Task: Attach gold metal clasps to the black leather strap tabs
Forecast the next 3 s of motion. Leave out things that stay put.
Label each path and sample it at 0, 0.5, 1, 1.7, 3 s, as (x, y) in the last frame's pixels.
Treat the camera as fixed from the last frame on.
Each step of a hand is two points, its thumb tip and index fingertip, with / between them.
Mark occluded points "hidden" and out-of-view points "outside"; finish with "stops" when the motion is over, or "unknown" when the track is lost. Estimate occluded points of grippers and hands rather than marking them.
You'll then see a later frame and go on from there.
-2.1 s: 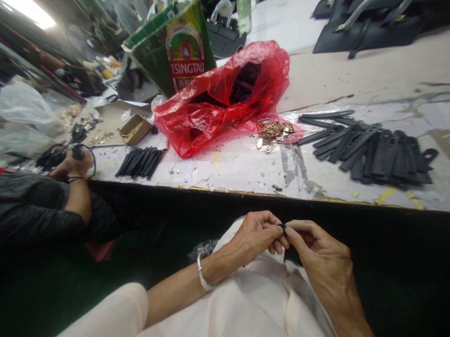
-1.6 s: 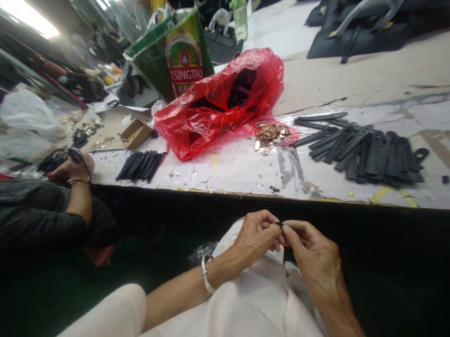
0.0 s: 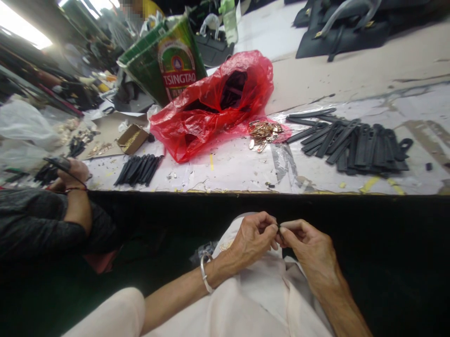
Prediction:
black leather strap tab: (278, 227) (292, 226) (285, 222) (253, 231) (273, 222)
left hand: (282, 225)/(280, 231) (298, 223)/(288, 228) (295, 223)/(286, 223) (273, 218)/(271, 219) (274, 224)/(277, 227)
right hand: (281, 227)/(282, 231) (295, 225)/(292, 229) (291, 223)/(285, 218) (276, 218)/(265, 213) (274, 221)/(276, 223)

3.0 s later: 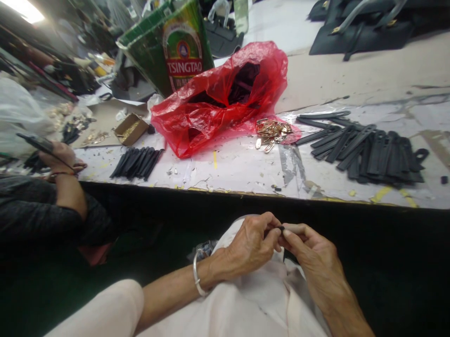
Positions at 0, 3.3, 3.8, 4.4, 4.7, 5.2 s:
gold metal clasp: hidden hidden hidden (311, 148) (359, 198) (341, 207)
left hand: (281, 231)/(283, 234) (221, 139)/(225, 138) (281, 136)/(285, 137) (304, 148)/(298, 159) (367, 197)/(337, 203) (324, 139)/(325, 144)

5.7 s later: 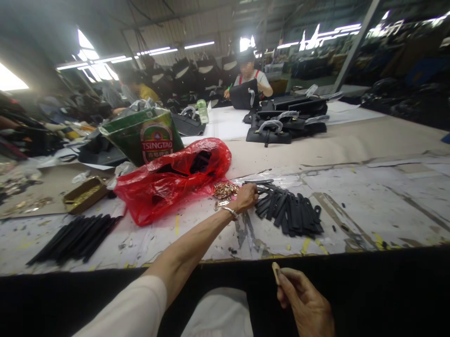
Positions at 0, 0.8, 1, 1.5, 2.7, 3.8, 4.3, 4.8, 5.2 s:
black leather strap tab: (260, 191) (250, 291) (247, 294) (238, 283) (236, 287) (242, 300) (241, 282) (242, 288) (241, 287)
gold metal clasp: (276, 273) (290, 305) (284, 304) (280, 305) (275, 307) (286, 315) (283, 316) stops
left hand: (256, 195)/(259, 194) (257, 273)/(257, 276) (254, 277)/(255, 279) (241, 264)/(254, 272) (230, 255)/(251, 269) (240, 280)/(260, 282) (244, 280)/(251, 282) (250, 291)/(251, 280) (249, 298)/(251, 279)
right hand: (278, 272)/(275, 274) (287, 310)/(291, 290) (281, 306)/(285, 289) (277, 309)/(279, 291) (272, 308)/(276, 288) (284, 312)/(289, 298) (281, 312)/(285, 298) stops

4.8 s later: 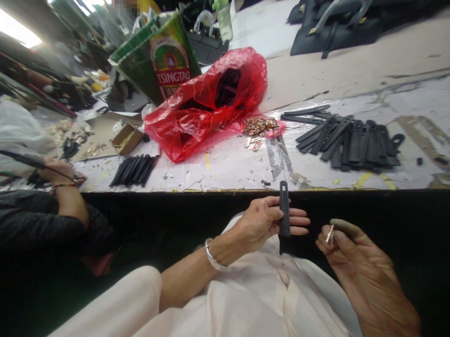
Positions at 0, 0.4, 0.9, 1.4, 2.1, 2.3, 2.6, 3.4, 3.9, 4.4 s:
black leather strap tab: (284, 210) (283, 209) (285, 204) (283, 206) (284, 218) (280, 217) (285, 235) (314, 261) (324, 259) (325, 262)
gold metal clasp: (330, 235) (327, 236) (295, 243) (291, 244) (284, 274) (284, 276) (318, 278) (328, 263) (333, 259) hidden
left hand: (294, 212)/(295, 205) (293, 218)/(294, 203) (299, 220)/(297, 198) (290, 206)/(295, 195) (286, 208)/(295, 201) (286, 207)/(293, 198) (302, 226)/(305, 211) (324, 268)/(354, 273) (323, 265)/(343, 250) (323, 265)/(337, 256)
right hand: (333, 231)/(333, 222) (330, 233)/(329, 223) (300, 238)/(294, 222) (301, 243)/(288, 230) (294, 273)/(276, 253) (292, 276)/(280, 260) (332, 277)/(335, 268) (341, 264)/(349, 254) (344, 263)/(345, 255) (338, 262)/(340, 254)

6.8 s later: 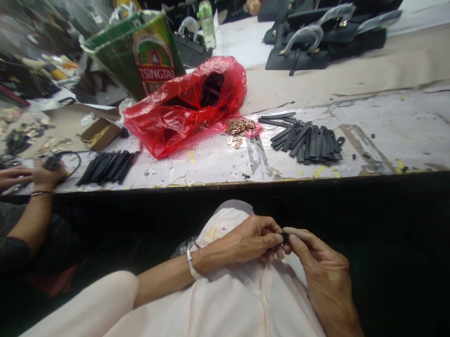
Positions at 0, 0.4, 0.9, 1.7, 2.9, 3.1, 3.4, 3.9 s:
black leather strap tab: (282, 238) (285, 235) (284, 231) (282, 231) (275, 234) (276, 233) (280, 231) (283, 229)
left hand: (291, 235)/(283, 241) (292, 233)/(286, 239) (286, 234)/(288, 235) (281, 237)/(282, 234) (283, 237)/(275, 239) (275, 236)/(275, 236) (282, 233)/(279, 238) (289, 230)/(280, 236)
right hand: (289, 235)/(285, 231) (289, 231)/(289, 228) (288, 228)/(292, 222) (283, 228)/(286, 236) (287, 224)/(284, 234) (286, 224)/(284, 232) (290, 223)/(286, 232) (293, 222)/(290, 232)

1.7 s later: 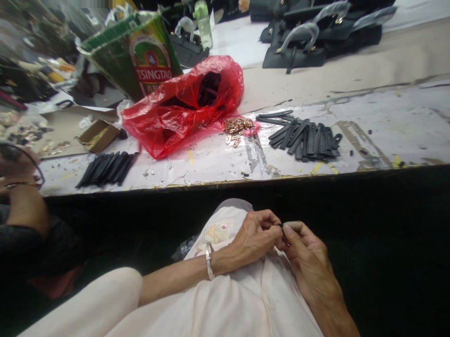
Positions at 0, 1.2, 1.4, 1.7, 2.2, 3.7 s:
black leather strap tab: (281, 227) (275, 231) (276, 230) (280, 228) (282, 225) (289, 220)
left hand: (281, 233)/(282, 230) (283, 233)/(274, 235) (275, 233)/(275, 233) (282, 230)/(279, 235) (288, 227)/(279, 233) (292, 225)/(286, 235)
right hand: (282, 224)/(285, 232) (286, 221)/(284, 231) (285, 220)/(283, 229) (289, 220)/(286, 229) (292, 219)/(289, 228) (286, 218)/(288, 224)

